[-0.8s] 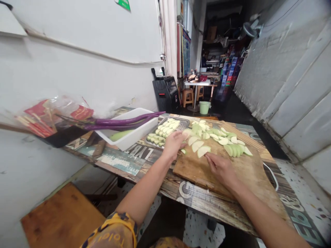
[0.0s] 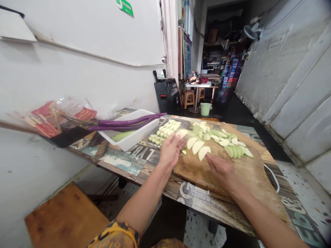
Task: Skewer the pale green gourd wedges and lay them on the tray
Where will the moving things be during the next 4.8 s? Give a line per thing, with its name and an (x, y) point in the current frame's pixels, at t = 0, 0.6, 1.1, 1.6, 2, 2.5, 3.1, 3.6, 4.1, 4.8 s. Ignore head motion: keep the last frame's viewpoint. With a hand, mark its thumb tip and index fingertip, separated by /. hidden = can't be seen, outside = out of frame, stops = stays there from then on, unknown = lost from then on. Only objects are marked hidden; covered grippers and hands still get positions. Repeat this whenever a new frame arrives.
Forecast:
pale green gourd wedge: (182, 134) (174, 133) (176, 133) (180, 132) (183, 132) (183, 134) (181, 135) (184, 136) (185, 138) (188, 139)
left hand: (180, 134)/(180, 132) (173, 135)/(171, 134) (176, 135)/(173, 133) (178, 130)/(178, 131) (182, 130)/(180, 131) (181, 131)/(181, 132) (179, 131)/(179, 132) (183, 134)/(182, 134) (184, 136)/(184, 135) (185, 137)/(187, 136)
right hand: (209, 160)/(204, 155) (207, 162)/(202, 156) (206, 162)/(201, 160) (204, 163)/(200, 159) (206, 161)/(202, 157) (206, 161)/(202, 159) (205, 163)/(201, 161) (205, 163)/(202, 165) (205, 163)/(203, 165) (206, 160)/(204, 158)

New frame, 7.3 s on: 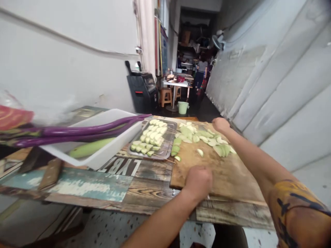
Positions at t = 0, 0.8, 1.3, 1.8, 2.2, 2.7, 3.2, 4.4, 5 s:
thin bamboo skewer: hidden hidden (231, 122) (250, 130) (223, 164) (205, 158) (205, 159) (205, 160) (208, 162)
pale green gourd wedge: hidden hidden hidden (220, 152) (189, 138) (186, 135) (188, 134) (189, 134) (193, 135)
left hand: (209, 174)/(208, 176) (211, 172)/(211, 171) (224, 159)/(221, 146) (226, 158)/(219, 149) (190, 133)/(192, 131) (184, 132)/(184, 132) (186, 133)/(186, 131) (188, 133)/(186, 133) (191, 134)/(188, 134)
right hand: (213, 125)/(213, 124) (227, 138)/(225, 137) (233, 135)/(229, 132) (246, 140)/(240, 137) (221, 154)/(212, 149) (209, 164)/(202, 156) stops

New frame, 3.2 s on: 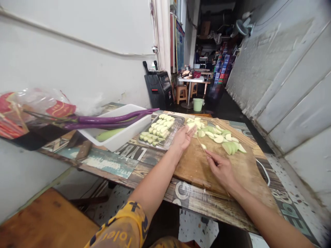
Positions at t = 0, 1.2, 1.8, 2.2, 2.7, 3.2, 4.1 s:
pale green gourd wedge: (190, 127) (192, 127) (195, 128) (196, 128) (195, 131) (199, 133) (197, 133)
left hand: (189, 126)/(189, 124) (190, 126)/(189, 126) (193, 127)/(191, 127) (194, 126)/(194, 127) (194, 127)/(195, 128) (198, 129)/(197, 130) (196, 129)/(195, 130)

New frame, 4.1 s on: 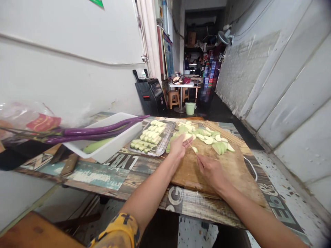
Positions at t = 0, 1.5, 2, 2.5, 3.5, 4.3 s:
thin bamboo skewer: hidden (214, 147) (240, 138) (234, 139) (197, 153) (196, 153)
pale green gourd wedge: (187, 137) hidden (244, 129) (237, 130) (194, 146) (193, 147)
pale green gourd wedge: hidden hidden (219, 148) (218, 150) (181, 130) (179, 129)
left hand: (186, 134)/(185, 135) (204, 138)/(206, 139) (221, 154)/(215, 150) (222, 157)/(216, 151) (176, 128)/(183, 128) (174, 128)/(181, 125)

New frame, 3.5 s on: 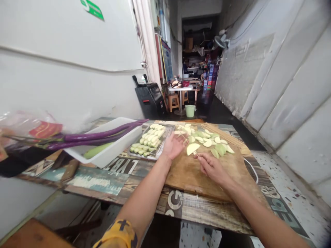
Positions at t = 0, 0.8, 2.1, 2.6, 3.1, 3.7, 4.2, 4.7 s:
left hand: (175, 131)/(182, 131) (173, 131)/(179, 128) (173, 130)/(181, 129) (176, 133)/(177, 133) (176, 134)/(175, 135) (178, 135)/(178, 135) (180, 136)/(180, 136) (182, 137)/(181, 136)
right hand: (199, 157)/(195, 159) (196, 159)/(192, 158) (197, 160)/(191, 158) (195, 161)/(190, 160) (194, 163)/(188, 162) stops

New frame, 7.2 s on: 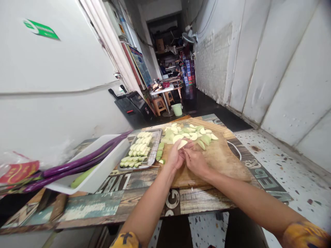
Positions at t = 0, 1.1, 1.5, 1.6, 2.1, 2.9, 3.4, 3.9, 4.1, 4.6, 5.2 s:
thin bamboo skewer: (185, 149) (217, 127) (213, 130) (212, 130) (211, 131) (208, 132) (188, 149) (186, 153) stops
pale green gourd wedge: (182, 144) (218, 121) (213, 123) (212, 124) (210, 125) (207, 127) (186, 145) (183, 149) stops
pale green gourd wedge: hidden (219, 111) (213, 113) (211, 114) (209, 115) (205, 116) (178, 137) (175, 143) stops
pale green gourd wedge: hidden (203, 144) (203, 144) (204, 147) (205, 149) (198, 145) (167, 132) (163, 133) (163, 133) (164, 133) (167, 134)
left hand: (182, 140)/(187, 139) (208, 150)/(201, 141) (208, 149)/(205, 143) (209, 153)/(208, 146) (208, 155)/(209, 149) (198, 150)/(201, 145) (164, 132)/(168, 132) (159, 133)/(163, 132) (159, 133)/(162, 131) (159, 132)/(162, 131) (163, 131)/(166, 131)
right hand: (186, 153)/(184, 154) (218, 127)/(212, 127) (214, 130)/(208, 129) (213, 130)/(206, 130) (211, 131)/(205, 131) (207, 133)/(203, 133) (190, 152)/(187, 151) (187, 155)/(185, 156) (187, 155)/(186, 157) stops

